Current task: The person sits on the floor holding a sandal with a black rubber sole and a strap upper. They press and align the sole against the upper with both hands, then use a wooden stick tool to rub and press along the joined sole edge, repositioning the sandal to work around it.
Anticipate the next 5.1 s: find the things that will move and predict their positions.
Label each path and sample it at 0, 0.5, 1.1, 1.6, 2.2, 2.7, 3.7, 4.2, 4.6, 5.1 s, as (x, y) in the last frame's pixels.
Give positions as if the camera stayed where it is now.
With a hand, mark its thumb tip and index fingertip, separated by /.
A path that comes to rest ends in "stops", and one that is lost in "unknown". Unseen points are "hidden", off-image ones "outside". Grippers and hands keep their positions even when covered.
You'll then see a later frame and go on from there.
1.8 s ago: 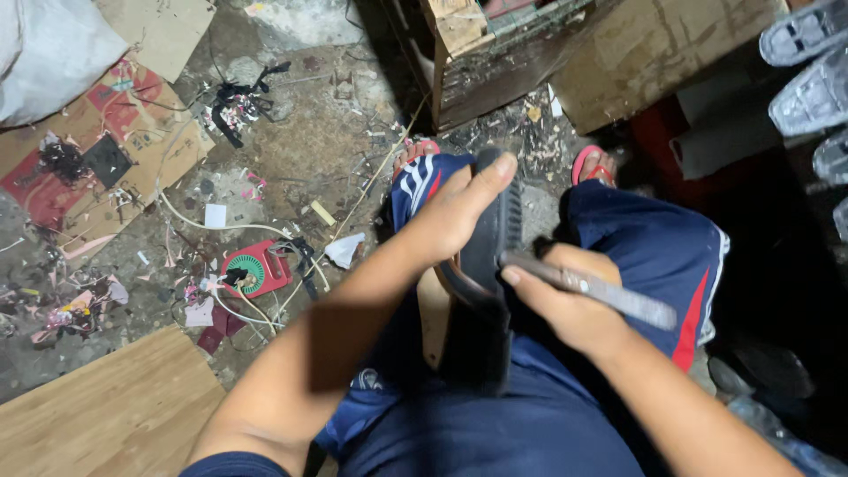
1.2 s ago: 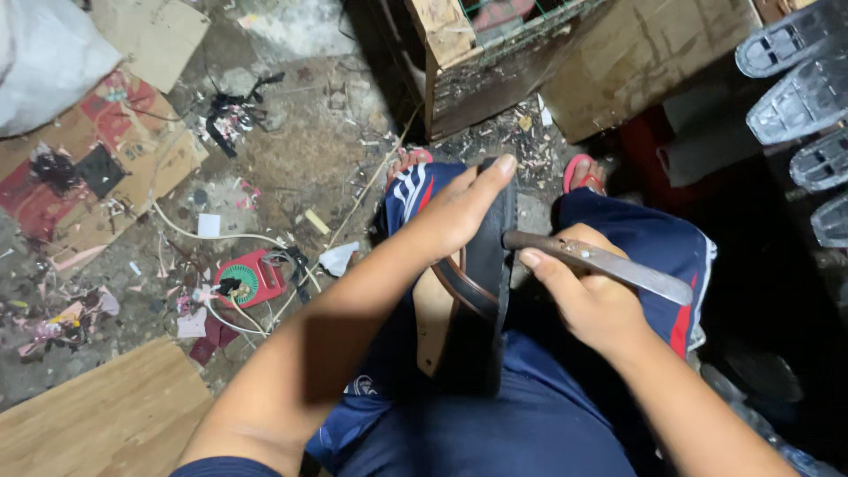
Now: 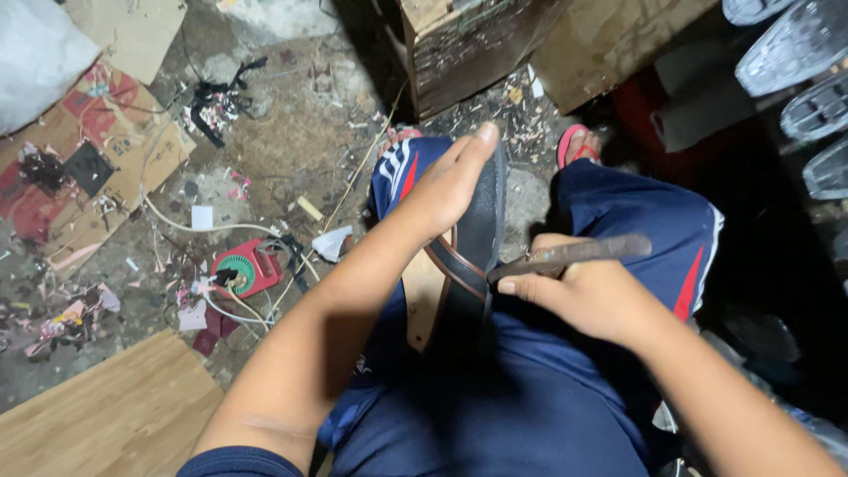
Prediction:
black shoe with brown strap on a wooden last: (464, 252) (460, 247) (461, 256) (485, 238) (511, 267) (522, 256) (499, 240) (502, 226) (523, 256) (466, 216)
cobbler's hammer with wooden handle: (567, 256) (579, 197) (575, 160) (593, 319) (617, 302) (617, 302) (617, 302) (617, 302) (617, 302) (612, 322)
left hand: (485, 132)/(494, 146) (483, 126)/(493, 141) (489, 118)/(507, 140) (549, 127)/(559, 181) (490, 257)/(489, 223) (483, 293)/(478, 236) (468, 266)/(458, 216) (469, 256)/(458, 215) (484, 292)/(487, 221) (516, 189)/(489, 143)
right hand: (514, 286)/(536, 285) (518, 207)/(536, 217) (528, 152)/(535, 167) (579, 350)/(607, 323) (572, 296)/(576, 245) (518, 292)/(521, 257) (486, 263)/(495, 246) (487, 256)/(500, 223) (577, 294)/(599, 234) (593, 359)/(636, 302)

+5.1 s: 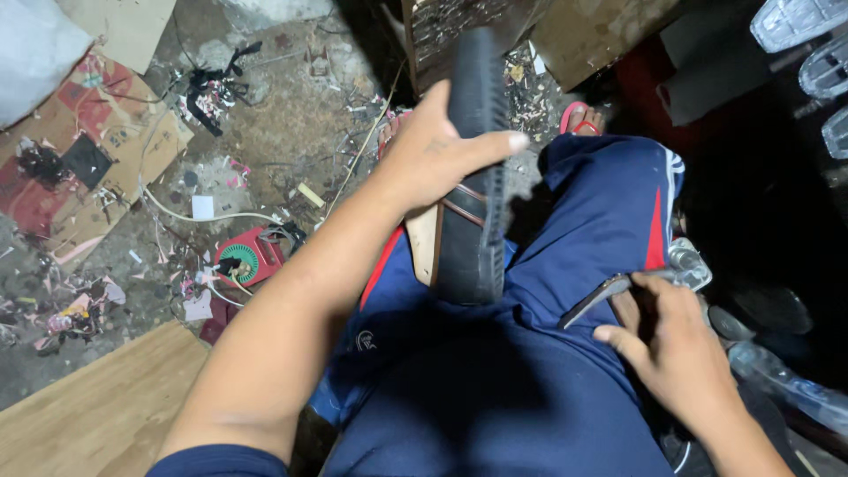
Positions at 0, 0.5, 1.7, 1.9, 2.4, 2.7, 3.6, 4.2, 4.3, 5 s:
black shoe with brown strap on a wooden last: (472, 179) (457, 191) (458, 172) (470, 227) (449, 280) (377, 263) (351, 274) (428, 266) (478, 270) (546, 314)
cobbler's hammer with wooden handle: (623, 289) (607, 274) (567, 181) (611, 229) (579, 265) (522, 293) (483, 409) (612, 301) (657, 293) (727, 397)
left hand: (524, 145)/(494, 103) (482, 150)/(448, 129) (480, 122)/(448, 106) (441, 123)/(462, 150) (343, 249)/(393, 218) (312, 237)/(319, 210) (247, 233)/(271, 228) (460, 339)/(439, 170) (514, 358)/(509, 191) (532, 392)/(554, 300)
right hand: (604, 327)/(648, 267) (557, 290)/(559, 265) (507, 216)/(520, 212) (549, 260)/(569, 227) (514, 290)/(531, 262) (468, 295)/(512, 291) (389, 379)/(434, 386) (516, 289)/(555, 311) (556, 283)/(591, 305) (611, 380)/(672, 390)

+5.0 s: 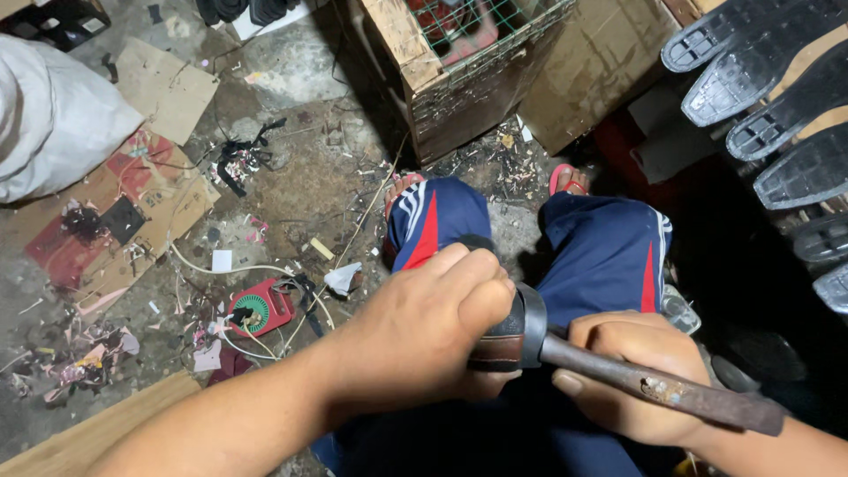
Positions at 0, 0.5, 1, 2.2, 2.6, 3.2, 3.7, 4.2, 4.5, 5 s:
black shoe with brown strap on a wooden last: (501, 318) (485, 346) (538, 247) (540, 233) (551, 237) (543, 236) (508, 273) (533, 271) (509, 310) (520, 318)
cobbler's hammer with wooden handle: (649, 387) (645, 456) (630, 369) (617, 349) (636, 338) (636, 332) (621, 331) (680, 310) (674, 310) (663, 337)
left hand: (495, 384)/(502, 305) (461, 313)/(496, 316) (540, 267)/(503, 221) (542, 262)/(507, 213) (549, 271)/(517, 215) (542, 255)/(518, 216) (530, 331)/(470, 232) (521, 326)/(542, 229) (519, 301)/(543, 244) (527, 320)/(539, 261)
right hand: (561, 378)/(607, 383) (559, 448)/(590, 438) (578, 349)/(611, 361) (563, 336)/(597, 339) (581, 338)/(625, 345) (585, 314)/(615, 326) (575, 332)/(584, 333) (618, 313)/(606, 309) (621, 318)/(609, 315) (589, 323)/(612, 342)

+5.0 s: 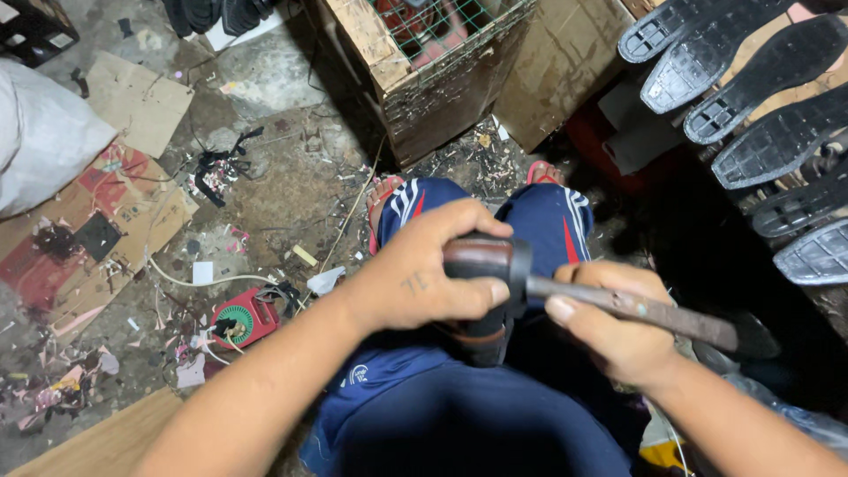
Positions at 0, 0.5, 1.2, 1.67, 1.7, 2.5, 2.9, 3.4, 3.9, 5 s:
black shoe with brown strap on a wooden last: (485, 294) (442, 264) (430, 246) (431, 244) (431, 242) (443, 248) (435, 249) (422, 252) (437, 256) (444, 239)
cobbler's hammer with wooden handle: (623, 305) (533, 220) (509, 221) (504, 198) (504, 200) (526, 194) (520, 230) (486, 240) (506, 261) (499, 269)
left hand: (491, 295)/(502, 239) (447, 213)/(459, 190) (414, 187)/(431, 173) (433, 186)/(438, 177) (435, 185)/(439, 177) (448, 184)/(444, 180) (423, 178)/(429, 178) (381, 150)/(404, 161) (391, 197)/(422, 195) (406, 179)/(433, 202)
right hand: (553, 297)/(577, 315) (496, 225)/(508, 241) (481, 239)/(498, 249) (468, 238)/(498, 236) (468, 238)/(500, 235) (482, 206)/(505, 218) (499, 237)/(501, 242) (468, 252)/(477, 261) (484, 278)/(490, 278) (446, 279)/(475, 278)

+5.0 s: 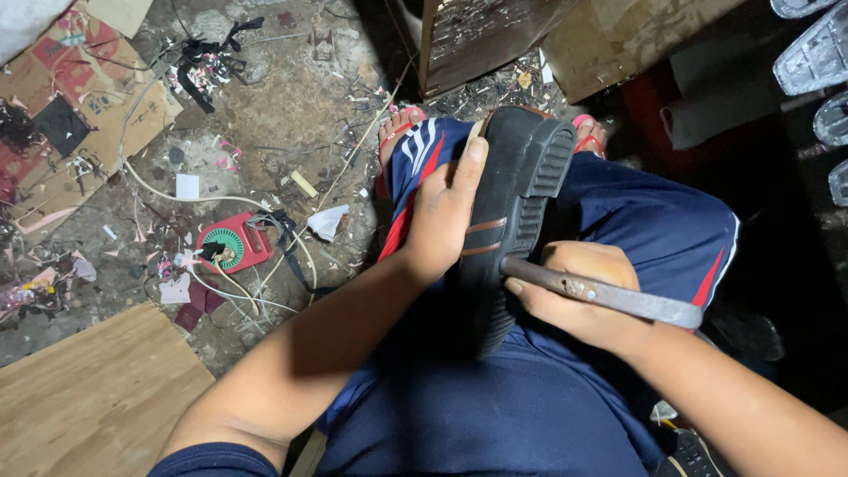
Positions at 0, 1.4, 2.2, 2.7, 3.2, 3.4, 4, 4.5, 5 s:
black shoe with brown strap on a wooden last: (506, 228) (514, 217) (517, 228) (519, 230) (509, 211) (506, 205) (472, 235) (467, 207) (476, 204)
cobbler's hammer with wooden handle: (586, 290) (572, 313) (581, 319) (605, 302) (594, 294) (593, 282) (578, 263) (570, 155) (576, 209)
left hand: (475, 145)/(497, 175) (497, 218)/(507, 199) (498, 215)/(521, 206) (509, 217)/(517, 200) (505, 212)/(512, 186) (499, 202)/(518, 185) (469, 250)/(479, 223) (473, 232)/(452, 203) (467, 203)/(495, 186)
right hand: (512, 287)/(550, 293) (505, 287)/(540, 296) (516, 309)/(544, 320) (535, 308)/(572, 319) (521, 284)/(553, 297) (518, 269)/(542, 279) (518, 262)/(531, 268) (505, 212)/(538, 206) (526, 214)/(547, 226)

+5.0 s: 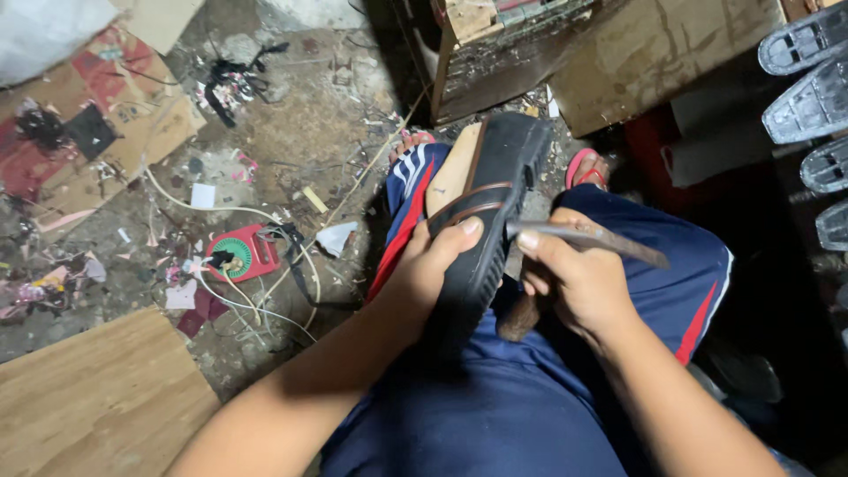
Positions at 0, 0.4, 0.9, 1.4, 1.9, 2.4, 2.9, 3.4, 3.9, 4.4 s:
black shoe with brown strap on a wooden last: (480, 228) (497, 215) (490, 199) (490, 192) (492, 200) (495, 186) (491, 194) (513, 205) (505, 359) (512, 352)
cobbler's hammer with wooden handle: (572, 238) (577, 294) (582, 265) (555, 298) (568, 302) (567, 302) (577, 322) (576, 329) (608, 322) (704, 405)
left hand: (471, 227)/(499, 213) (484, 212)/(508, 209) (488, 191)/(504, 180) (483, 190)/(497, 188) (485, 178)/(503, 182) (487, 176)/(501, 173) (497, 192)/(504, 177) (511, 202)/(523, 194) (443, 291)/(495, 278) (493, 348)/(487, 304)
right hand: (526, 240)/(545, 252) (520, 290)/(538, 298) (510, 271)/(542, 285) (492, 285)/(519, 301) (506, 296)/(526, 309) (502, 296)/(541, 312) (514, 306)/(548, 326) (512, 305)/(547, 317) (560, 316)/(577, 324) (629, 390)/(632, 373)

